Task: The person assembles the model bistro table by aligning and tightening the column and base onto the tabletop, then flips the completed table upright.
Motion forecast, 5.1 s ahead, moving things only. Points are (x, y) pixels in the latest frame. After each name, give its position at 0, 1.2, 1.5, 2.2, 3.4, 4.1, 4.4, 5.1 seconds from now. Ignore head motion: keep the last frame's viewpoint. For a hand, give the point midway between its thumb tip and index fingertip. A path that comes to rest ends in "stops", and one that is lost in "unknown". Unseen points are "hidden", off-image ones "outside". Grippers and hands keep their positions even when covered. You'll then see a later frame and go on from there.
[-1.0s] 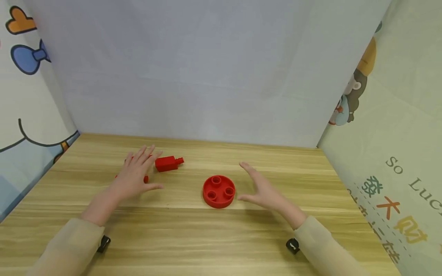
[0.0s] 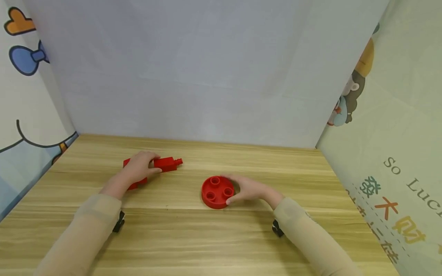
red block leg with threaded tip: (166, 164) (169, 162) (170, 159) (191, 168) (217, 184) stops
left hand: (162, 162) (168, 159) (171, 155) (193, 162) (219, 180) (218, 182) (217, 182) (222, 181)

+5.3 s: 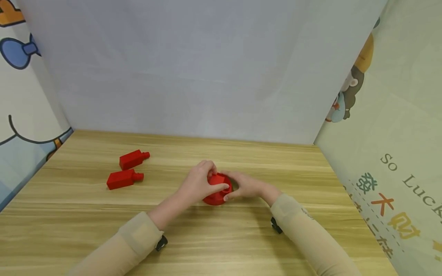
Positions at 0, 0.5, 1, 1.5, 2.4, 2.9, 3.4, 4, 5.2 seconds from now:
red block leg with threaded tip: (215, 181) (212, 186) (206, 188) (205, 186) (204, 183) (204, 181) (206, 179) (211, 180) (214, 183)
left hand: (219, 179) (215, 183) (205, 182) (207, 184) (202, 178) (205, 174) (207, 174) (209, 172) (212, 179)

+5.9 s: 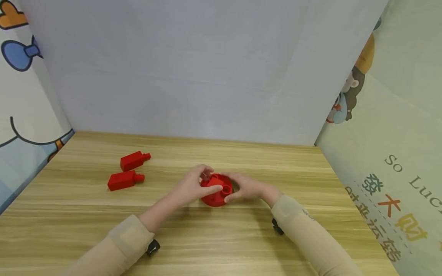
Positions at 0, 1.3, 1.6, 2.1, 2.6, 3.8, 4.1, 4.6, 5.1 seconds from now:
red block leg with threaded tip: (124, 180) (124, 180) (124, 180) (124, 180) (124, 180) (124, 180) (124, 179) (129, 178) (146, 170)
left hand: (216, 178) (209, 182) (211, 180) (208, 184) (207, 183) (124, 172) (123, 178) (129, 172) (146, 163)
right hand: (219, 184) (219, 184) (219, 184) (219, 184) (219, 183) (204, 183) (203, 184) (208, 186) (217, 188)

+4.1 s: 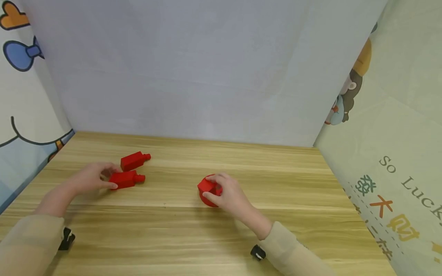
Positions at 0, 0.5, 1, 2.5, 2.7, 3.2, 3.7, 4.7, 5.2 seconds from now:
red block leg with threaded tip: (207, 187) (211, 188) (220, 190) (228, 183) stops
red block leg with threaded tip: (125, 179) (130, 178) (146, 170) (202, 173) (203, 176) (206, 183) (206, 183) (210, 180) (208, 183)
left hand: (124, 178) (129, 172) (147, 163) (206, 169) (208, 172) (209, 180) stops
right hand: (203, 184) (207, 186) (217, 188) (225, 179) stops

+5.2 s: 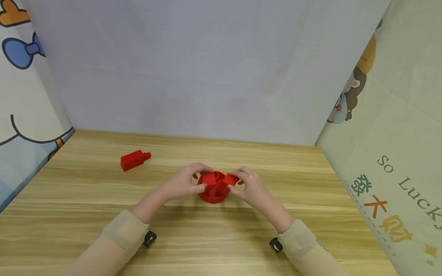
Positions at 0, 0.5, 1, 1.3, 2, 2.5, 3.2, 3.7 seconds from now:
red block leg with threaded tip: (209, 182) (203, 183) (203, 182) (201, 182) (201, 177) (202, 177) (209, 180) (209, 177)

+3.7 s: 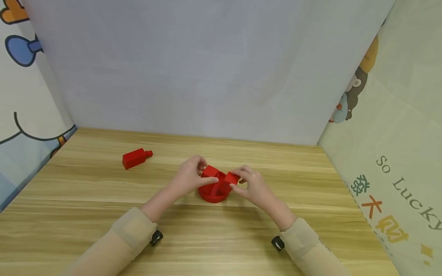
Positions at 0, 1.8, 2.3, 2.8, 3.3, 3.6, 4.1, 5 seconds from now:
red block leg with threaded tip: (210, 176) (210, 182) (206, 184) (205, 183) stops
left hand: (210, 172) (213, 178) (209, 179) (206, 177) (204, 178) (204, 178) (193, 167) (142, 153)
right hand: (227, 177) (227, 177) (227, 177) (227, 177) (227, 177) (227, 177) (225, 174) (198, 176)

